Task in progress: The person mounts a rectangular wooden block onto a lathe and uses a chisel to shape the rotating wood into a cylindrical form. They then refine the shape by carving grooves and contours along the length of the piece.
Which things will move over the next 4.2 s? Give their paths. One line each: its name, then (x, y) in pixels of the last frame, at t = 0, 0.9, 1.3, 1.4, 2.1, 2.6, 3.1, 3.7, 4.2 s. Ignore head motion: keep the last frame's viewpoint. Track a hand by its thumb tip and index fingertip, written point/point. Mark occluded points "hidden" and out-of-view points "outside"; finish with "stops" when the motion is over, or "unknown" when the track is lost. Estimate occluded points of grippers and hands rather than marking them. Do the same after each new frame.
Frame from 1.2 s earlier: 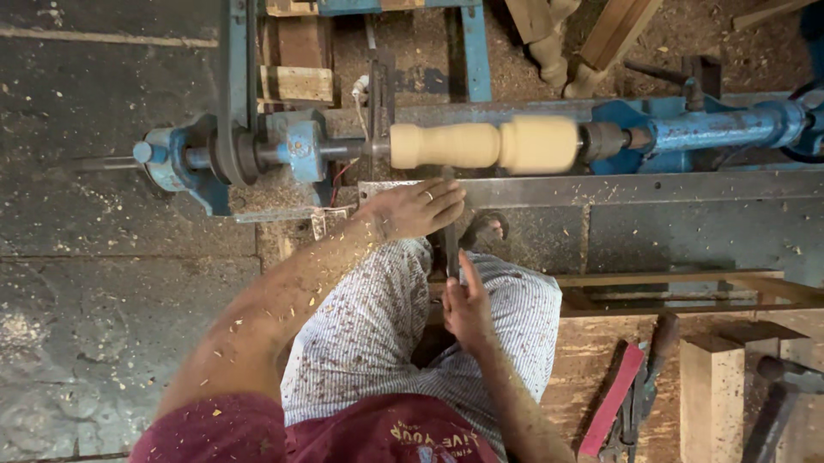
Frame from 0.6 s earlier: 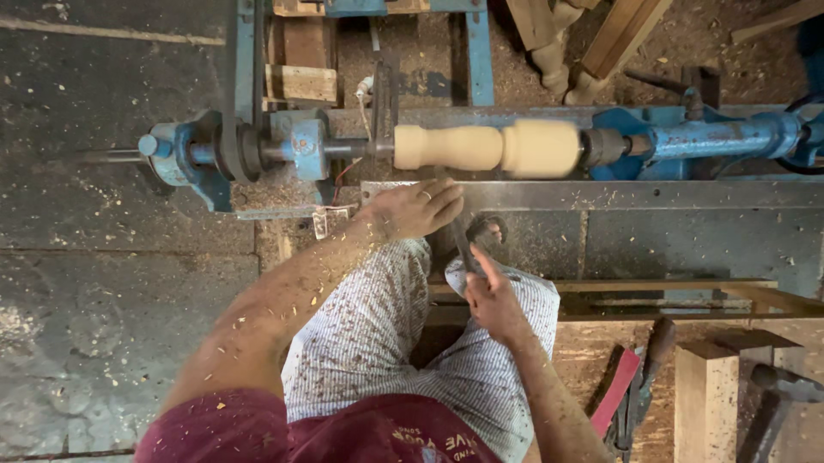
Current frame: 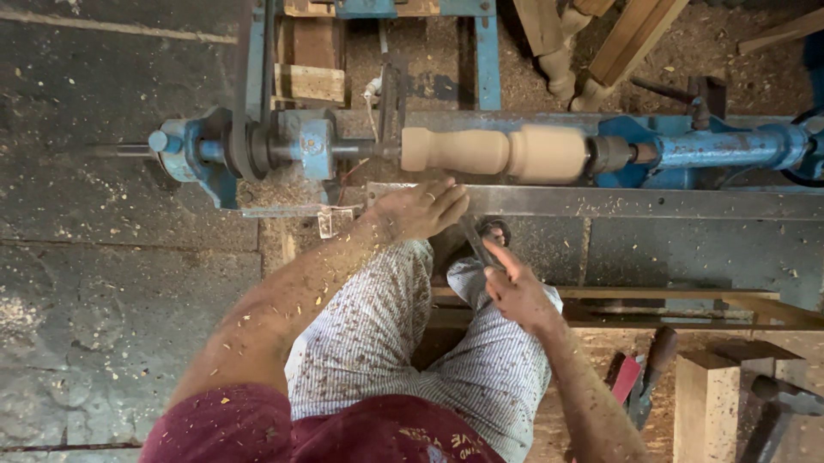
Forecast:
metal woodturning chisel: (472, 237) (490, 220) (478, 243) (487, 249) (464, 250) (469, 245) (479, 241) stops
left hand: (447, 220)/(465, 196) (462, 223)/(462, 185) (452, 216)/(466, 195) (460, 218)/(475, 205) (443, 219)/(481, 209) (447, 219)/(478, 208) (452, 216)/(472, 199) (462, 217)/(493, 199) (475, 216)/(503, 197)
right hand: (488, 274)/(486, 243) (518, 241)/(506, 219) (485, 279)/(481, 240) (500, 292)/(498, 257) (457, 290)/(472, 263) (470, 293)/(478, 262) (489, 281)/(490, 253) (482, 282)/(487, 258) (471, 278)/(481, 254)

